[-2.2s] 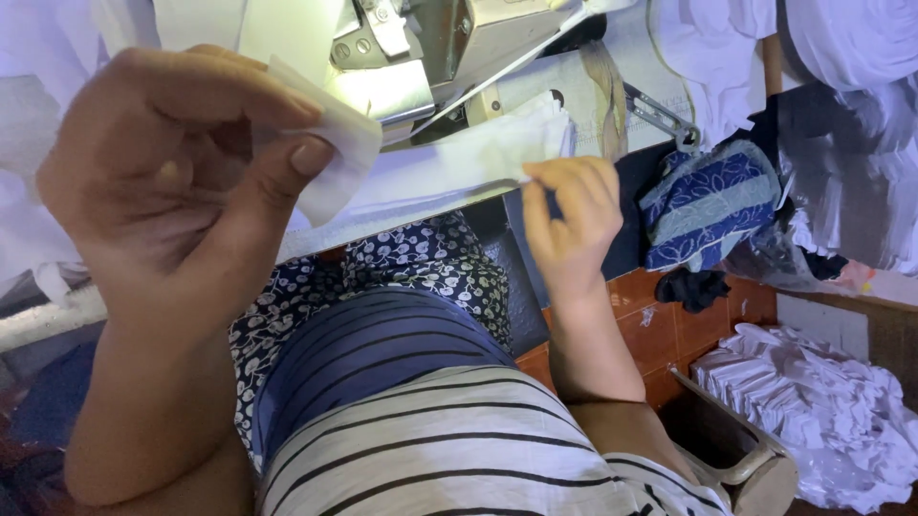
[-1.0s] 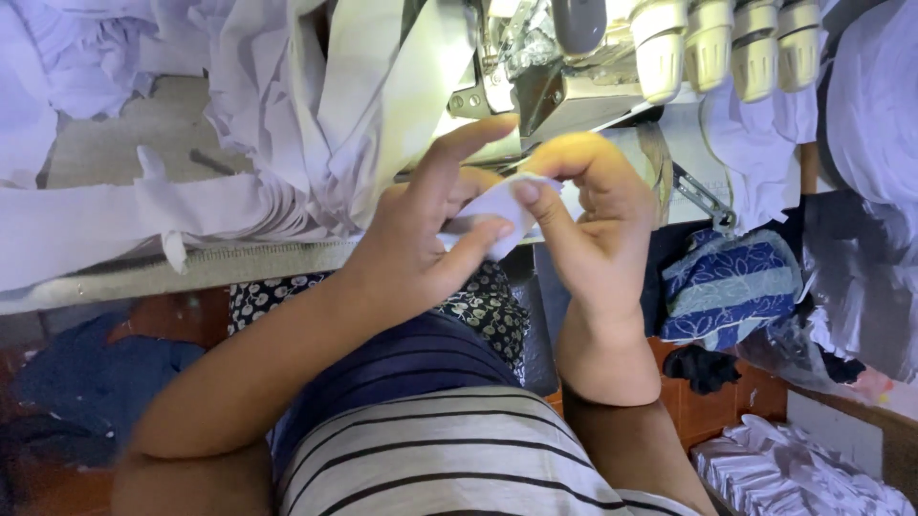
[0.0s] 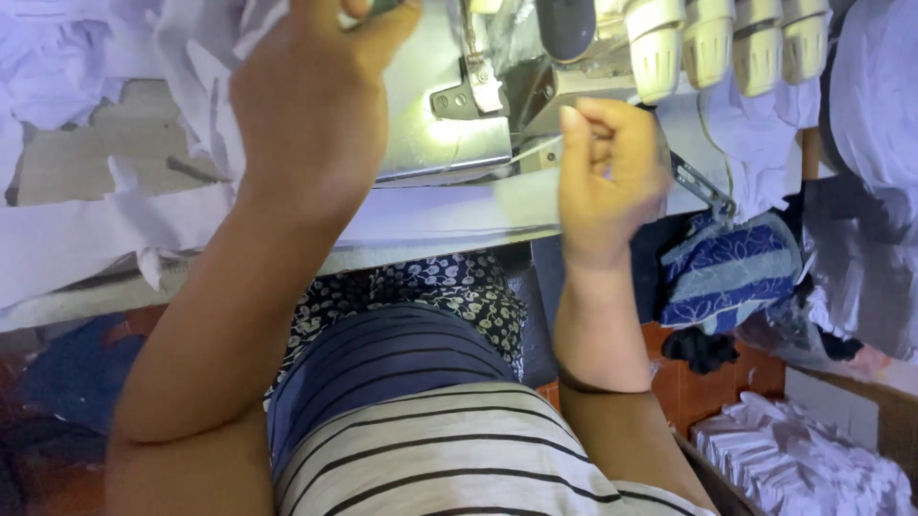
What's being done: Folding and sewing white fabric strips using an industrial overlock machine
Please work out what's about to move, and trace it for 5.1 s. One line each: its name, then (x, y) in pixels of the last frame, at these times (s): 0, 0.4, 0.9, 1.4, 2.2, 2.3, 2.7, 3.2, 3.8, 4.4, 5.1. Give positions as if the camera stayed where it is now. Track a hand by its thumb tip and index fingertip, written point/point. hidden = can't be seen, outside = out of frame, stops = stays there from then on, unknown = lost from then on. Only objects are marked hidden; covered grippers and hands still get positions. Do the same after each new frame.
white fabric strip: (406, 57) (412, 80) hidden hidden hidden hidden hidden hidden hidden hidden hidden
white fabric strip: hidden (502, 203) (592, 194) (616, 200) (440, 237) (364, 255) (448, 208) (457, 240) (468, 159) (406, 88) hidden
left hand: (387, 49)/(406, 13) (378, 62)/(396, 28) (576, 223)/(569, 235) (580, 214)/(608, 193) (427, 223)/(371, 154) (410, 217)/(348, 145) (476, 185)/(451, 148) (446, 218)/(476, 153) (427, 152)/(445, 159) (423, 23)/(389, 25) outside
right hand: (573, 112)/(581, 111) (616, 200)/(630, 200) (612, 201)/(630, 213) (616, 212)/(634, 206) (568, 201)/(595, 198) (581, 198)/(596, 204) (482, 400)/(442, 377) (476, 228)/(487, 214) (503, 141)/(528, 127) (528, 91)/(537, 91) (686, 207)/(678, 169)

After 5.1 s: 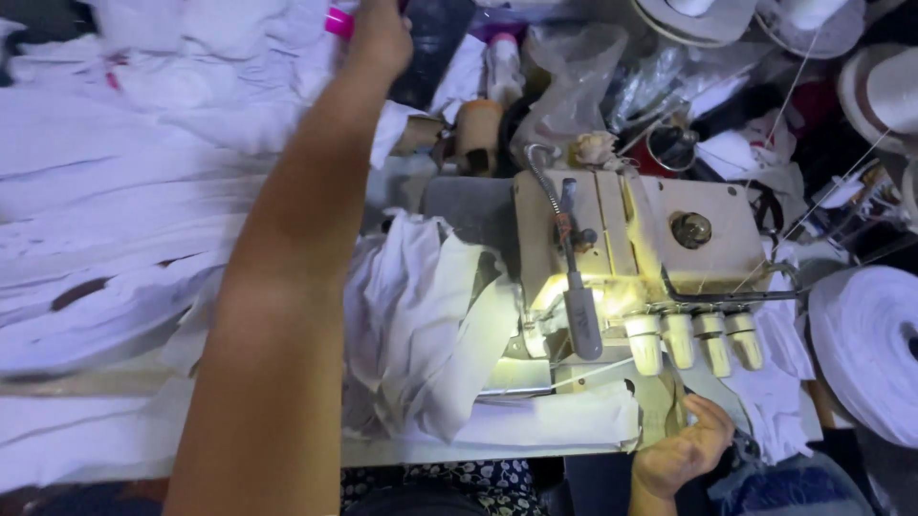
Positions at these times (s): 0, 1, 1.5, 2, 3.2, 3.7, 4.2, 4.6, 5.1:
black smartphone: (433, 46) (400, 74) (423, 86) (416, 95) (440, 108) (430, 110) (415, 111) hidden hidden
white fabric strip: (545, 421) (545, 421) (545, 421) (545, 421) (545, 421) (545, 421) (545, 421) (545, 421) (589, 432)
left hand: (404, 24)/outside (373, 43)/(362, 19) (393, 57)/(375, 42) (381, 58)/(388, 48) (402, 80)/(406, 56) unknown
right hand: (695, 444)/(685, 405) (695, 442)/(690, 410) (692, 438)/(688, 410) (690, 436)/(686, 411) (686, 433)/(684, 412) (687, 433)/(684, 412) (688, 427)/(681, 401) (677, 428)/(683, 434) (618, 421)/(644, 444)

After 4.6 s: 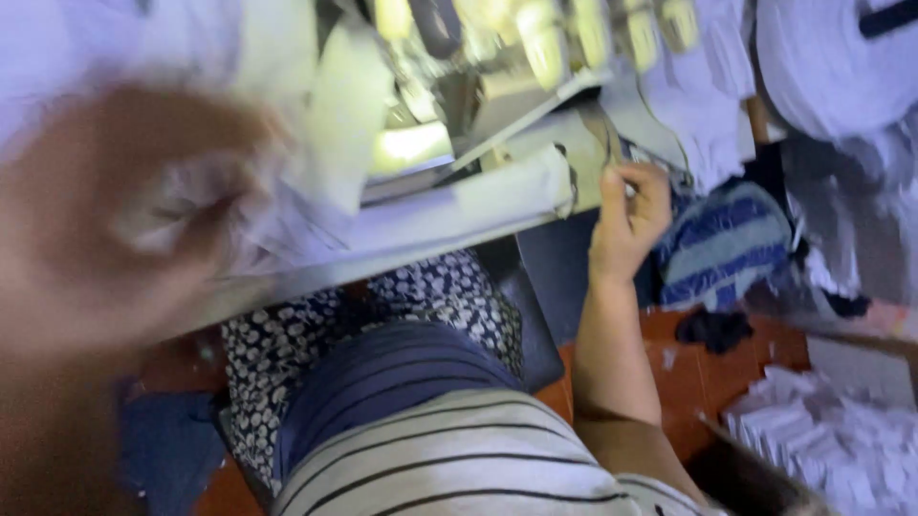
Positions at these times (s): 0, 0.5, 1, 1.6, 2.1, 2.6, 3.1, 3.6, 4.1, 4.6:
white fabric strip: (452, 208) (511, 195) (561, 217) (527, 222) (530, 225) (400, 252) (415, 260) (424, 211) (395, 155) (339, 117)
left hand: (287, 313)/(339, 290) (500, 242)/(502, 242) (562, 221)/(574, 187) (508, 209)/(526, 218) (509, 220)/(514, 229) (391, 207)/(413, 199) (413, 238)/(446, 207) (440, 229)/(392, 144) (357, 149)/(388, 137) (314, 102)/(363, 60)
right hand: (611, 172)/(618, 176) (549, 183)/(577, 197) (571, 217)/(573, 216) (594, 186)/(588, 184) (550, 219)/(543, 228) (484, 346)/(457, 348) (444, 238)/(464, 235) (468, 168)/(488, 158) (449, 131)/(444, 125) (445, 95)/(450, 93)

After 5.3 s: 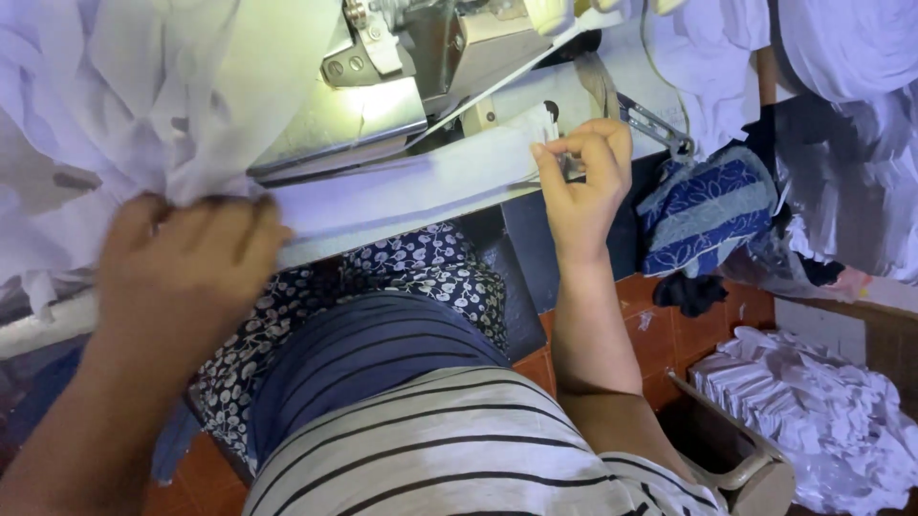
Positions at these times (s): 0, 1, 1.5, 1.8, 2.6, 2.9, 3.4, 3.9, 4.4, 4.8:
white fabric strip: (409, 186) (277, 160) (331, 163) (348, 167) (303, 157) (316, 159) (404, 190) (398, 191) (385, 101) (317, 71)
left hand: (284, 227)/(268, 196) (254, 149)/(260, 162) (294, 160)/(312, 175) (307, 168)/(332, 174) (271, 145)/(269, 137) (304, 152)/(232, 99) (364, 200)/(306, 100) (404, 219)/(350, 85) (320, 91)/(318, 89) (320, 3)/(258, 15)
right hand: (539, 144)/(553, 153) (542, 141)/(558, 135) (559, 140)/(556, 142) (566, 156)/(546, 138) (527, 168)/(551, 149) (492, 226)/(466, 218) (369, 232)/(378, 221) (399, 165)/(413, 166) (423, 62)/(441, 61) (417, 24)/(433, 42)

